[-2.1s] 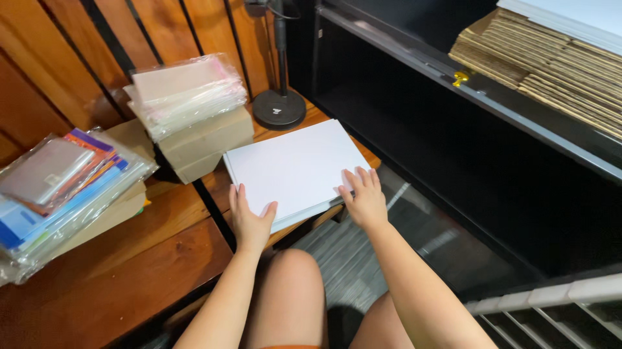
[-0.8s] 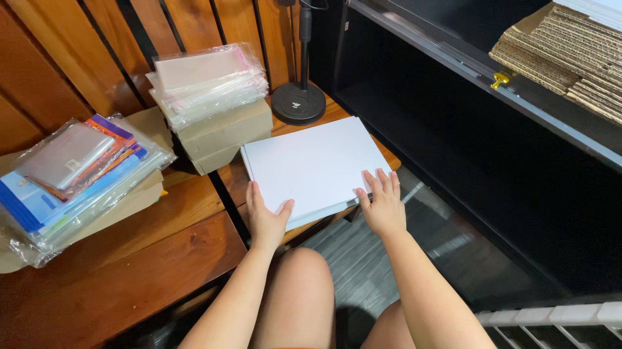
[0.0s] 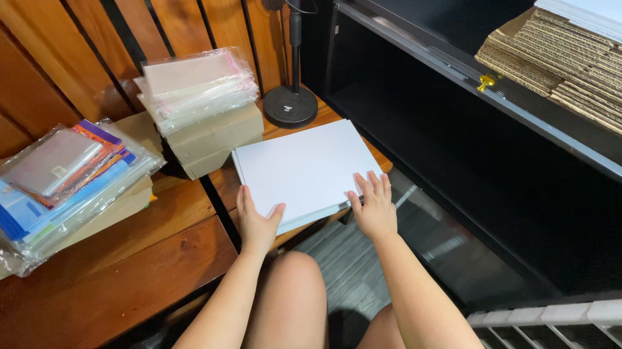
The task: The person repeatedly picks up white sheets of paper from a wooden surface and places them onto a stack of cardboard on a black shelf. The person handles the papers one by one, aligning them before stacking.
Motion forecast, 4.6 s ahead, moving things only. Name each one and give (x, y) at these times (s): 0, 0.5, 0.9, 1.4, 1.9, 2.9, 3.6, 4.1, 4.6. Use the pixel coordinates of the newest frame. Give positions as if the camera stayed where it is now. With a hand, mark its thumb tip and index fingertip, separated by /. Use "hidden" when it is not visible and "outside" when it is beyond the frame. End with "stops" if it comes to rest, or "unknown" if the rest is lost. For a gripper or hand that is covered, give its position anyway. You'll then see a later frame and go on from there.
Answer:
white paper sheet: (306, 172) (307, 170) (307, 171) (307, 171) (310, 171) (322, 171) (342, 169) (338, 162) (338, 162)
left hand: (284, 206)/(244, 187) (284, 206)/(244, 186) (284, 206)/(244, 186) (285, 206)/(246, 187) (286, 205)/(247, 189) (290, 201)/(253, 185) (292, 181)/(274, 172) (282, 183)/(267, 171) (281, 188)/(269, 171)
right hand: (349, 191)/(357, 178) (349, 191)/(357, 177) (349, 191)/(357, 177) (350, 191)/(357, 178) (351, 194)/(359, 181) (387, 193)/(403, 186) (405, 196)/(414, 192) (399, 197)/(408, 193) (397, 196)/(406, 192)

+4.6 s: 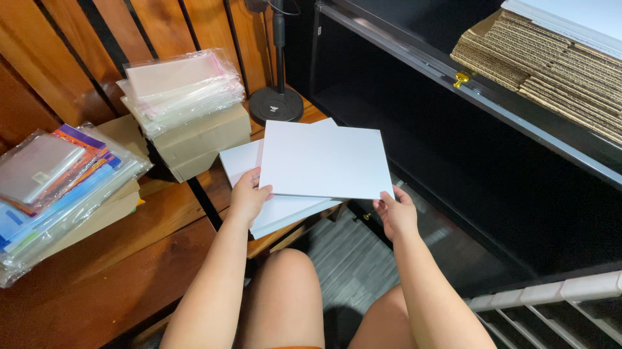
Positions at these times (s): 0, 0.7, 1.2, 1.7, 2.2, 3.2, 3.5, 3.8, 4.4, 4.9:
white paper sheet: (325, 160) (326, 160) (326, 160) (327, 153) (318, 130) outside outside outside outside outside
left hand: (270, 188)/(257, 171) (271, 188)/(259, 171) (272, 188)/(258, 171) (270, 183)/(255, 165) (253, 182)/(218, 154) (473, 8)/outside outside outside (558, 1)/outside (557, 5)/outside
right hand: (383, 191)/(391, 187) (390, 190)/(392, 187) (388, 188)/(393, 184) (399, 179)/(401, 175) (421, 163)/(422, 152) outside outside outside outside outside

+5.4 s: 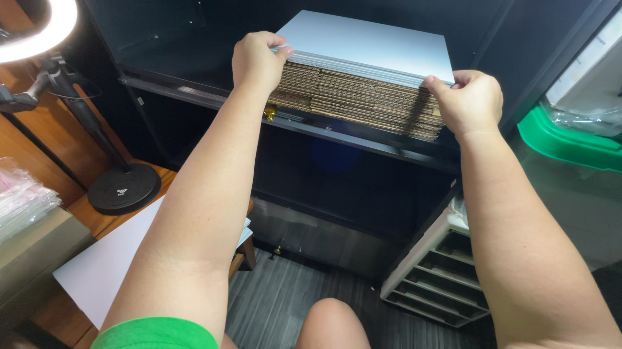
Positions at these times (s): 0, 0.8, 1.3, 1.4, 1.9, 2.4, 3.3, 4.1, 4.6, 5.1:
white paper sheet: (369, 45) (289, 55) stops
white paper sheet: (112, 260) (112, 260) (112, 260) (98, 289) (107, 279) (102, 281) (103, 277) stops
left hand: (289, 48)/(283, 41) (245, 171)/(235, 154) (114, 314)/(98, 305) (101, 327)/(81, 320) (123, 329)/(85, 324) (124, 329)/(88, 323) (127, 327)/(85, 319) (126, 328)/(86, 319) (124, 328)/(83, 320) (123, 328)/(80, 319)
right hand: (429, 77)/(444, 88) (372, 158)/(353, 137) (275, 235)/(268, 245) (264, 232)/(261, 251) (234, 235)/(238, 218) (227, 231)/(232, 219) stops

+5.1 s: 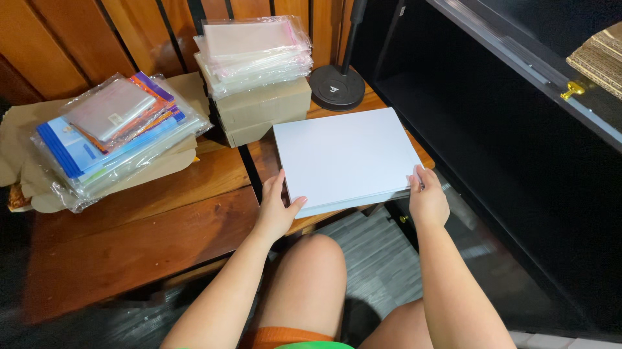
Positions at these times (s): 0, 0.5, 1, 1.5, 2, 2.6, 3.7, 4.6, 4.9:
white paper sheet: (347, 157) (347, 157) (361, 161) (376, 164) (377, 160) (374, 156) (380, 156) (480, 62) outside
left hand: (304, 198)/(280, 171) (304, 198)/(282, 172) (319, 200)/(297, 175) (331, 193)/(306, 173) (324, 182)/(309, 164) (315, 176)/(303, 154) (320, 172)/(308, 151) (380, 122)/(358, 50) (525, 38)/outside
right hand: (413, 177)/(419, 168) (413, 178)/(419, 169) (427, 187)/(436, 179) (438, 196)/(454, 191) (438, 201)/(455, 198) (434, 194)/(447, 192) (451, 196)/(454, 190) outside outside

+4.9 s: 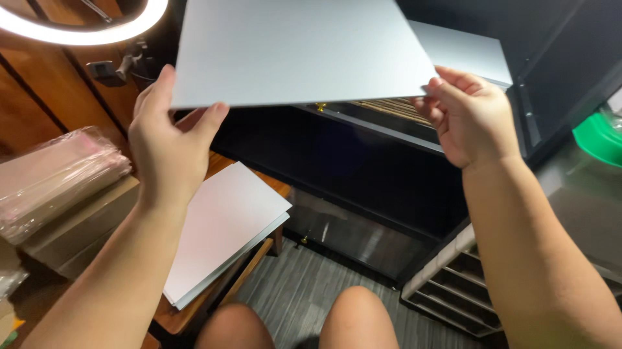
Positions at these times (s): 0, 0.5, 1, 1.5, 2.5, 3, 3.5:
white paper sheet: (299, 44) (401, 20) (420, 25) (418, 39) (422, 40) (411, 45) (411, 45)
left hand: (219, 108)/(170, 69) (324, 28)/(300, 7) (349, 30)/(331, 13) (352, 40)/(343, 32) (344, 41)/(345, 34) (305, 119)/(300, 106) (172, 261)/(159, 254)
right hand: (429, 81)/(428, 72) (500, 56)/(503, 54) (502, 55)/(510, 59) (500, 62)/(504, 69) (492, 76)/(507, 70) (489, 83)/(496, 75) (332, 174)/(332, 168)

